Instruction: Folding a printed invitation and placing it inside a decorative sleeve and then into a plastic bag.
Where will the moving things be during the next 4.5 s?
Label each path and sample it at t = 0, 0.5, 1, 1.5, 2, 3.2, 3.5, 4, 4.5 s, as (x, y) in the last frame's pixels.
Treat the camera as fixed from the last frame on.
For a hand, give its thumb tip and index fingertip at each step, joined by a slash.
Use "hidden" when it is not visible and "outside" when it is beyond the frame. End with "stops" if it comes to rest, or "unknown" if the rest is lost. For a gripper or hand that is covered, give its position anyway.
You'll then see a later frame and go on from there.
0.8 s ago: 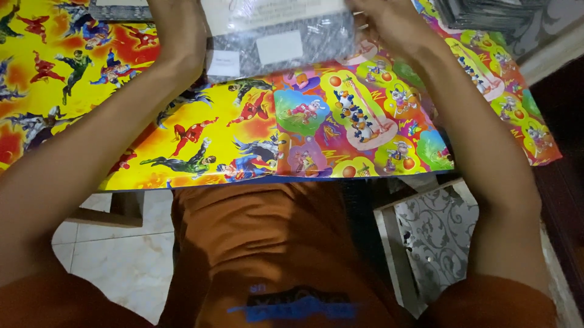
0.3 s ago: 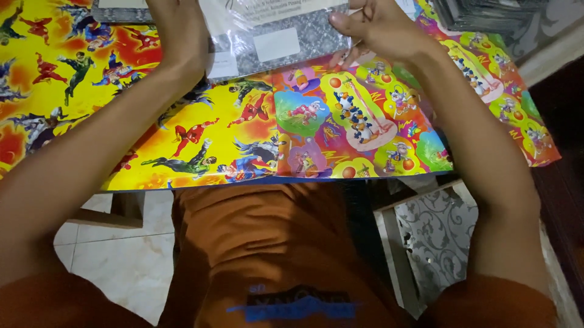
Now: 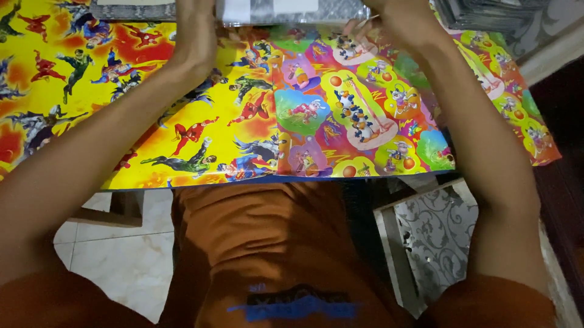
grey and cream invitation in clear plastic bag: (292, 8) (298, 12) (300, 14) (294, 5) (291, 9) (289, 5) outside outside (294, 22)
left hand: outside (224, 2)/outside (223, 5)/outside (228, 4)/(218, 8) (231, 7)/(236, 6) (236, 6)/outside outside outside (239, 1)/outside
right hand: (368, 7)/outside (362, 0)/outside (341, 29)/outside (342, 7)/outside (335, 21)/outside (336, 28)/outside (342, 14)/outside (343, 13)/outside outside

